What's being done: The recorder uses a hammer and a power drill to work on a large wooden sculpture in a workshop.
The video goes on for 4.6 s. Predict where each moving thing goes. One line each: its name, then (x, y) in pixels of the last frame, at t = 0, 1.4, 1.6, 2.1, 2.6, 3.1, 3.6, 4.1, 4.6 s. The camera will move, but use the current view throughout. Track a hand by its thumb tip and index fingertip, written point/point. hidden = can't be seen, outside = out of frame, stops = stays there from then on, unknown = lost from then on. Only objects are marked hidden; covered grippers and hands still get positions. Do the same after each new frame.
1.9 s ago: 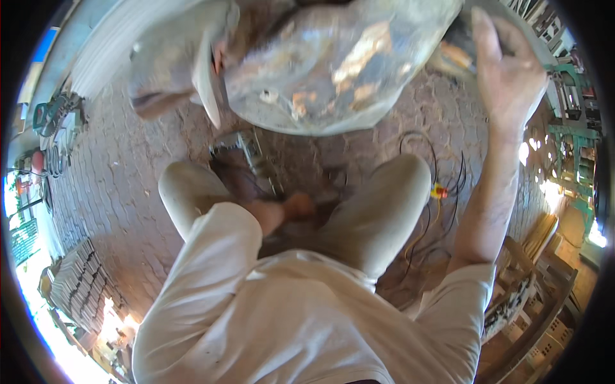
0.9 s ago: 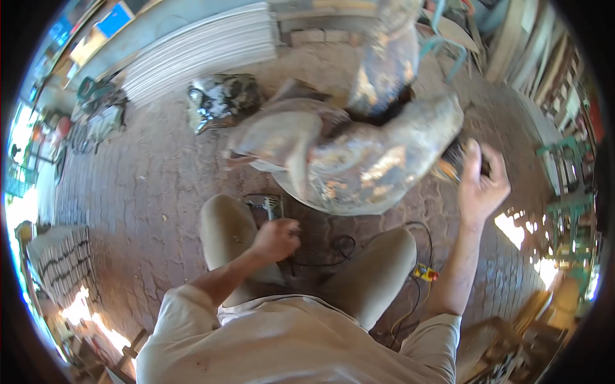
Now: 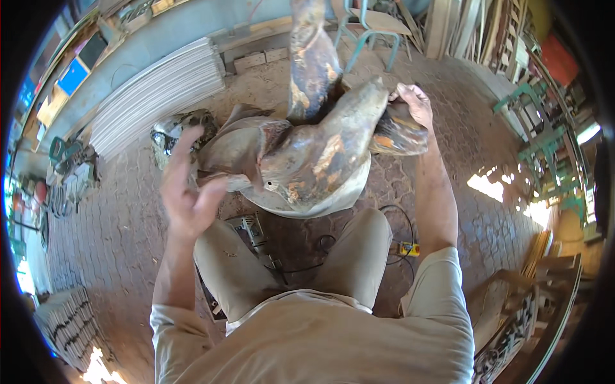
large twisted wooden sculpture: (317, 154) (299, 151) (286, 146) (290, 152) (305, 140) (305, 159) (303, 187) (307, 164) (309, 143)
left hand: (217, 180)/(192, 147) (211, 56)/(218, 59) (188, 53)/(200, 54) (211, 50)/(213, 60) (204, 59)/(211, 57) (227, 183)/(225, 190) (259, 215)/(250, 204) (262, 219)/(253, 216) (209, 230)/(200, 224)
right hand: (401, 88)/(396, 92) (348, 190)/(352, 196) (321, 191)/(331, 192) (396, 181)/(385, 159) (372, 118)/(373, 141) (372, 112)/(376, 139) (371, 111)/(375, 138) (378, 117)/(376, 132) (390, 181)/(397, 164)

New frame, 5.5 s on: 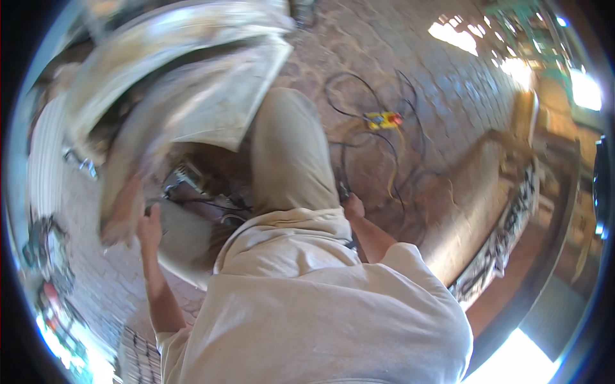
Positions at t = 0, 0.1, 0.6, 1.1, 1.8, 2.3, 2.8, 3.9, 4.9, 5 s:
large twisted wooden sculpture: (183, 67) (183, 67) (183, 67) (183, 67) (166, 82) (184, 92) (176, 58) (172, 43) stops
olive corded power drill: (190, 179) (190, 179) (199, 172) (213, 175) (211, 177) (231, 174) (243, 204) (183, 219) (171, 204) (171, 206)
left hand: (156, 206)/(141, 200) (160, 205)/(145, 199) (182, 176)/(178, 166) (195, 186)/(191, 180) (194, 189)/(188, 180) (226, 197)/(213, 189) (252, 229)/(238, 213) (221, 264)/(196, 260) (207, 254)/(181, 248) (206, 257)/(180, 249)
right hand: (341, 201)/(347, 201) (345, 199)/(346, 194) (353, 181)/(353, 177) (361, 164)/(360, 163) (230, 50)/(221, 5) (229, 47)/(226, 15) (243, 37)/(241, 9) (157, 152)/(151, 192) (157, 142)/(148, 173) (158, 143)/(148, 173)

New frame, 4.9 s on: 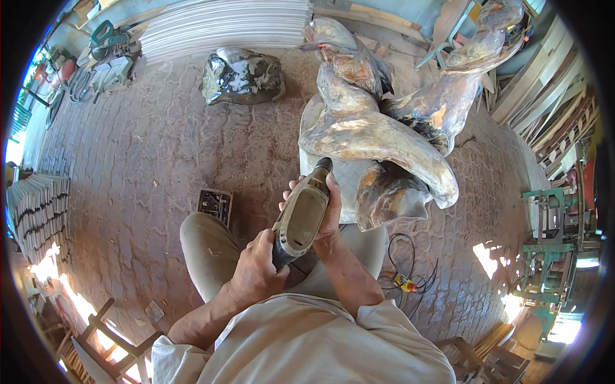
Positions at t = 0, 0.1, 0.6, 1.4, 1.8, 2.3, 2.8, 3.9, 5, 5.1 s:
olive corded power drill: (303, 213) (302, 214) (295, 218) (294, 212) (300, 205) (259, 243) (274, 229) (281, 213) stops
claw hammer: hidden hidden hidden hidden hidden hidden hidden (218, 257) (193, 239) (177, 243)
left hand: (283, 262)/(274, 240) (281, 263)/(273, 240) (265, 261)/(262, 238) (266, 254)/(260, 230) (271, 250)/(266, 224) (241, 282)/(234, 249) (259, 237)/(253, 227) (209, 268)/(205, 271) (202, 254)/(203, 252) (193, 256)/(194, 256)
right hand: (334, 175)/(305, 179) (335, 178)/(303, 178) (331, 185)/(301, 179) (333, 175)/(301, 172) (335, 170)/(300, 171) (295, 214)/(274, 216) (297, 225)/(280, 225) (294, 228)/(294, 230) (293, 239)/(295, 233) (282, 243)/(283, 234)

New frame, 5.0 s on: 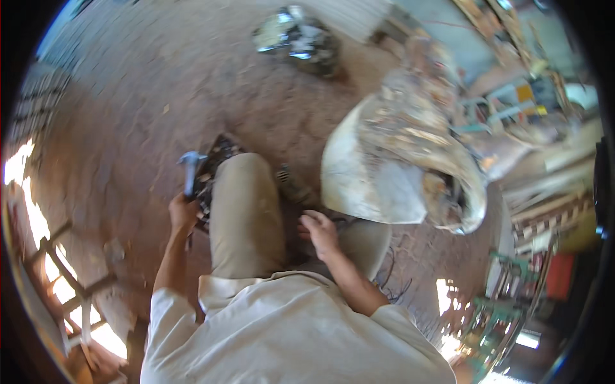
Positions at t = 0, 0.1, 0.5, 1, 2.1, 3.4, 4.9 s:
claw hammer: (190, 182) (177, 181) (278, 191) (286, 188) (353, 181) (344, 170) hidden
small metal punch: hidden hidden (301, 203) (391, 158) (377, 155) (370, 150) hidden
left hand: (195, 202)/(196, 201) (190, 202)/(190, 202) (278, 221)/(279, 215) (291, 210)/(285, 209) (339, 191)/(329, 190) (340, 186)/(332, 181) (185, 214)/(185, 212)
right hand: (304, 216)/(304, 212) (297, 217)/(297, 209) (289, 209)/(279, 203) (390, 159)/(392, 154) (371, 157)/(376, 146) (367, 153)/(374, 142) (270, 213)/(276, 218)

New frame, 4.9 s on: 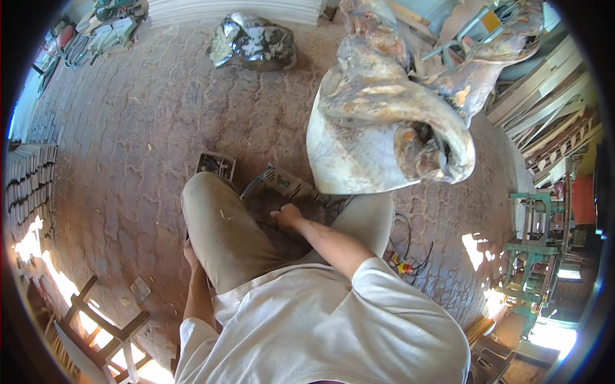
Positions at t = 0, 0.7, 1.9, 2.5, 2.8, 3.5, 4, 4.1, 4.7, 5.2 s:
olive corded power drill: hidden hidden (361, 292) (409, 255) (338, 248) (340, 190) (336, 182) (346, 183) (347, 179) (337, 188)
left hand: (194, 237)/(194, 235) (177, 177)/(173, 186) (208, 177)/(196, 174) (359, 294)/(377, 267) (305, 292)/(307, 261) (316, 248)/(312, 222) (309, 239)/(304, 211) (318, 237)/(317, 207) (331, 232)/(328, 190) (317, 250)/(305, 184)
right hand: (271, 213)/(279, 217) (393, 244)/(391, 242) (359, 282)/(362, 285) (483, 234)/(466, 234) (383, 197)/(361, 198) (365, 141)/(337, 144) (365, 138)/(333, 140) (371, 142)/(336, 141) (371, 132)/(336, 136) (358, 132)/(322, 137)

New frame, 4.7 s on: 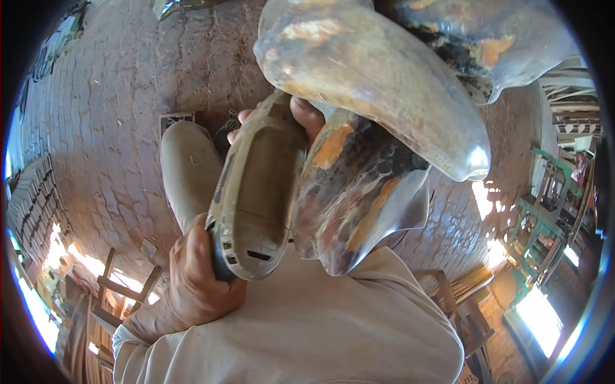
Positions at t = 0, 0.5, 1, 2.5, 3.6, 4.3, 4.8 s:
olive corded power drill: (258, 187) (250, 196) (247, 197) (244, 210) (382, 236) hidden hidden
left hand: (242, 253)/(219, 221) (234, 266)/(192, 217) (229, 268)/(189, 223) (230, 269)/(207, 253) (271, 88)/(266, 91) (151, 159)/(149, 152) (151, 151)/(149, 153)
right hand: (311, 94)/(255, 109) (299, 88)/(239, 111) (303, 93)/(239, 110) (293, 137)/(236, 155) (417, 226)/(407, 224) (343, 214)/(348, 212) (453, 171)/(452, 165)

